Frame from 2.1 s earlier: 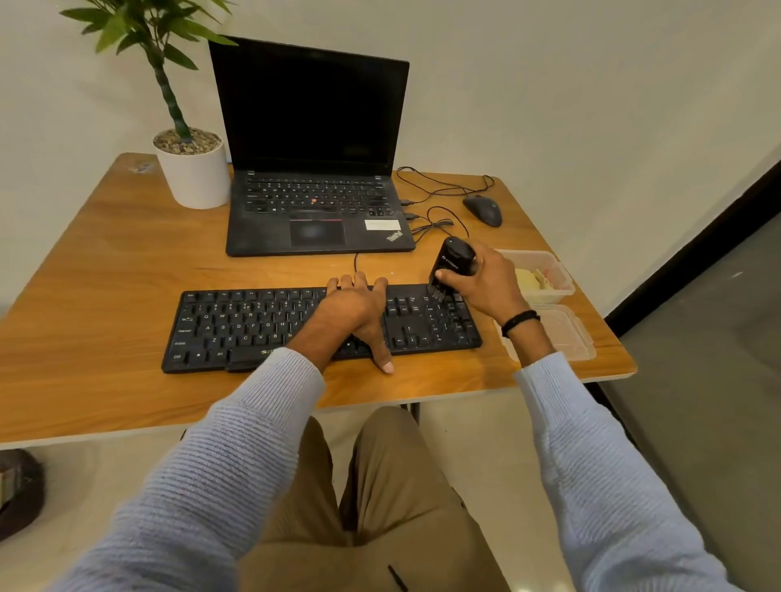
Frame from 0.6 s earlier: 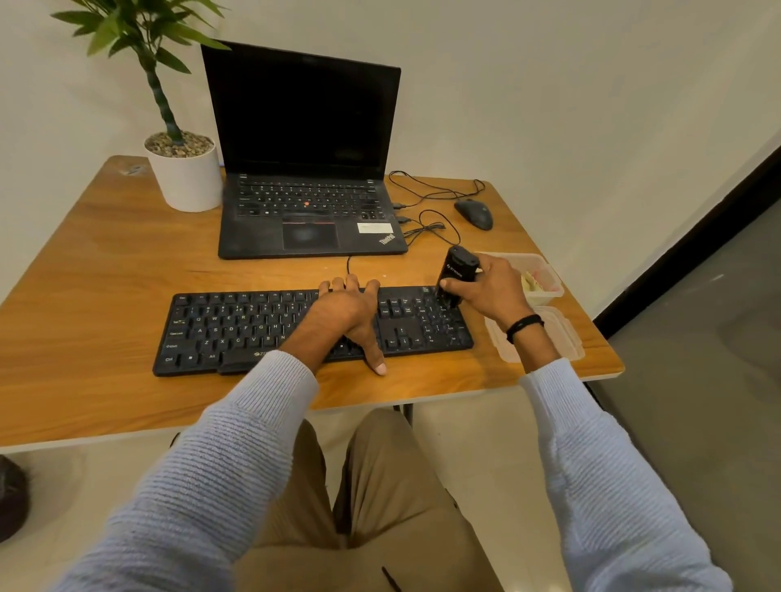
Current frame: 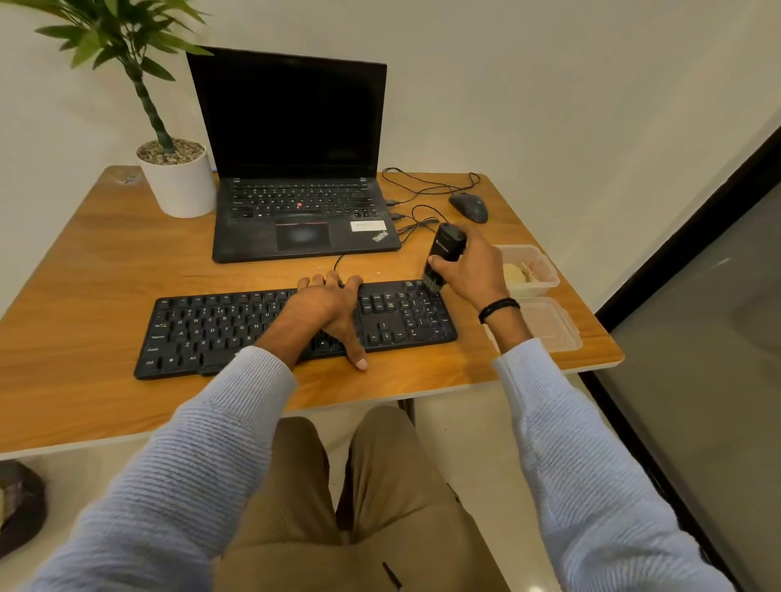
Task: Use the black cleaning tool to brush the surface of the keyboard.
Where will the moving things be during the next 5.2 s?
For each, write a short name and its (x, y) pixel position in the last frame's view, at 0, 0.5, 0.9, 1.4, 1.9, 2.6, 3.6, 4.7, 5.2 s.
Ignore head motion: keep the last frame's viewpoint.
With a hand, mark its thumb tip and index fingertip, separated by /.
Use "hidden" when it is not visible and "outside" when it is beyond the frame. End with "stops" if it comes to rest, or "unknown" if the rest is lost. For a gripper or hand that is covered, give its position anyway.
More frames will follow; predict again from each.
black cleaning brush tool: (444, 253) (450, 277) (454, 291) (458, 267) (419, 263) (418, 274) (416, 293) (466, 287) (416, 264)
right hand: (431, 258)/(451, 228) (436, 280)/(447, 244) (439, 282)/(451, 256) (444, 265)/(463, 235) (402, 274)/(413, 253) (404, 284)/(412, 260) (414, 317)/(402, 293) (449, 292)/(464, 284) (397, 270)/(413, 262)

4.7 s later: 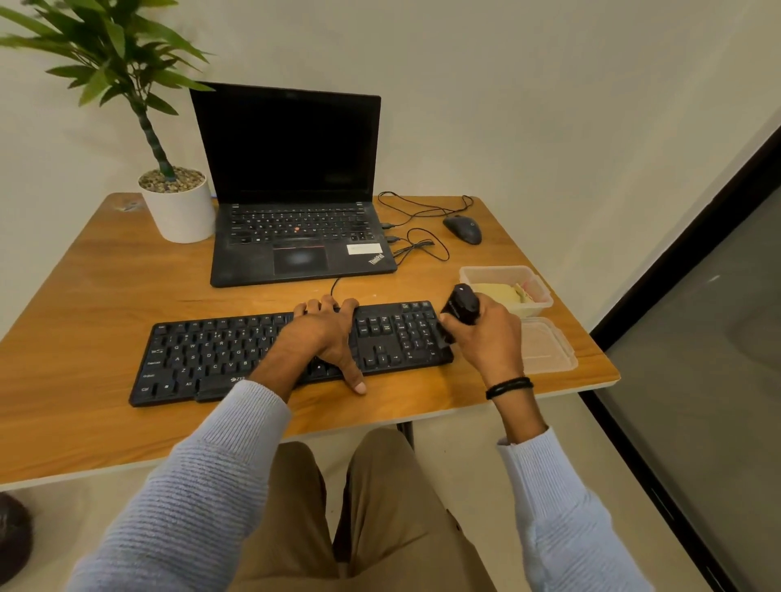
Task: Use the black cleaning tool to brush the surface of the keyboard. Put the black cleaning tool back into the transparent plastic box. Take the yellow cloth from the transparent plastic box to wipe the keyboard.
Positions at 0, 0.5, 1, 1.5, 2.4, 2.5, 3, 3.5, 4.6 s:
black cleaning brush tool: (460, 309) (410, 286) (479, 280) (451, 347) (490, 356) (499, 355) (564, 334) (554, 326) (549, 337)
yellow cloth: (498, 293) (498, 293) (498, 293) (498, 293) (498, 293) (498, 293) (498, 293) (498, 293) (513, 261)
left hand: (364, 388)/(353, 300) (362, 390)/(353, 302) (370, 385)/(355, 295) (429, 329)/(439, 336) (463, 333)/(472, 337) (472, 329)/(476, 340) (521, 321)/(507, 321) (503, 308)/(491, 294) (471, 251)/(469, 262)
right hand: (443, 315)/(458, 306) (392, 293)/(408, 285) (461, 272)/(483, 269) (450, 343)/(455, 351) (470, 359)/(487, 339) (472, 369)/(500, 340) (545, 337)/(552, 345) (537, 327)/(560, 326) (522, 260)/(519, 252)

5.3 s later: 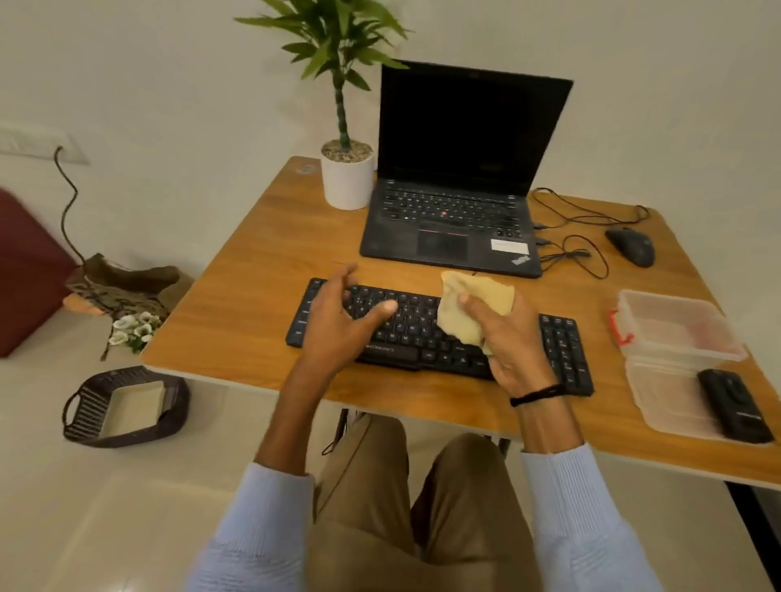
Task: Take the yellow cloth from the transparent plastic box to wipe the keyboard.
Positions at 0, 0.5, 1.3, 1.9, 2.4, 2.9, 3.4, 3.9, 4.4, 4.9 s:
yellow cloth: (471, 305) (339, 269) (324, 284) (335, 260) (312, 282) (308, 333) (318, 341) (338, 344) (320, 314) (324, 311)
left hand: (396, 304)/(358, 264) (333, 350)/(290, 264) (332, 347)/(288, 267) (330, 349)/(288, 270) (329, 355)/(288, 273) (324, 348)/(293, 275) (291, 345)/(303, 287) (290, 346)/(302, 288) (324, 345)/(301, 288) (330, 343)/(300, 286)
right hand: (461, 296)/(479, 280) (341, 275)/(339, 263) (338, 286)/(314, 276) (346, 267)/(333, 251) (330, 286)/(305, 272) (308, 345)/(287, 332) (348, 347)/(309, 332) (352, 353)/(332, 336) (321, 339)/(315, 308) (338, 312)/(313, 299)

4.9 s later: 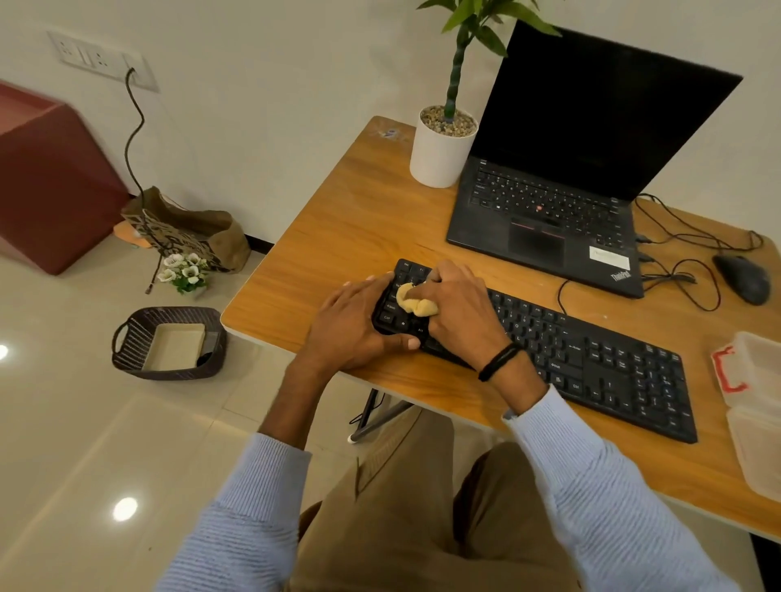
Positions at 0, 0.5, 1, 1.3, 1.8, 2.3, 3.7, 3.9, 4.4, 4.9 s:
yellow cloth: (415, 302) (421, 299) (412, 278) (420, 270) (408, 292) (422, 273) (413, 271) (418, 274) (435, 302) (439, 338)
right hand: (430, 306)/(405, 287) (429, 308)/(410, 292) (433, 289)/(410, 267) (440, 279)/(419, 259) (414, 319)/(400, 273) (438, 289)/(425, 257) (435, 278)/(407, 259) (436, 275)/(412, 260) (449, 328)/(434, 279) (452, 371)/(443, 315)

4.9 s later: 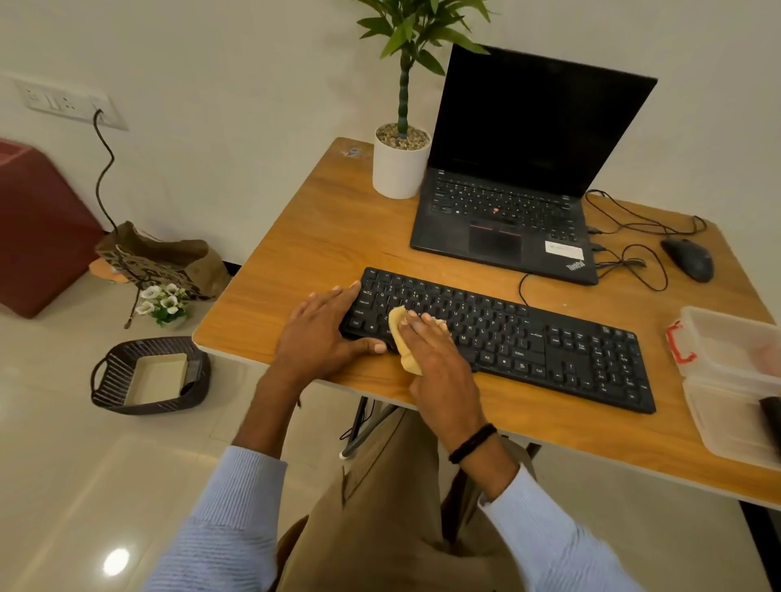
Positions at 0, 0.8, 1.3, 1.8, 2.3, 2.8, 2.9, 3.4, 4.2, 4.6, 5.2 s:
yellow cloth: (406, 337) (434, 352) (463, 302) (423, 302) (394, 328) (389, 280) (411, 281) (407, 300) (421, 285) (453, 307) (494, 274)
left hand: (384, 343)/(355, 279) (390, 345)/(355, 280) (398, 351)/(368, 262) (398, 348)/(374, 251) (396, 347)/(373, 253) (398, 351)/(370, 252) (398, 350)/(369, 251) (399, 348)/(371, 254) (399, 353)/(373, 257) (397, 354)/(377, 259) (399, 354)/(407, 268)
right hand: (421, 367)/(407, 314) (419, 392)/(442, 337) (456, 314)/(468, 282) (443, 332)/(430, 285) (403, 351)/(387, 308) (409, 301)/(389, 262) (434, 301)/(419, 264) (422, 324)/(404, 282) (435, 307)/(422, 268) (456, 318)/(452, 290) (483, 295)/(505, 268)

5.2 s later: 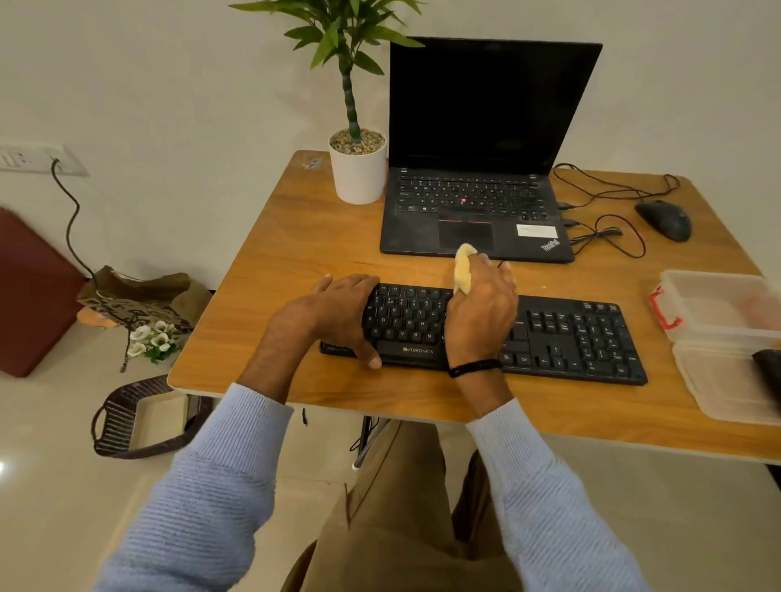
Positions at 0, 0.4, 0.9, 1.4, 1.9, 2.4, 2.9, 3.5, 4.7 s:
yellow cloth: (464, 269) (414, 317) (413, 330) (401, 355) (449, 292) (422, 301) (409, 297) (413, 291) (426, 287)
right hand: (456, 291)/(474, 261) (430, 333)/(410, 300) (431, 354)/(413, 317) (416, 372)/(390, 341) (452, 313)/(451, 278) (432, 321)/(416, 290) (430, 313)/(403, 284) (439, 298)/(411, 276) (435, 300)/(428, 283)

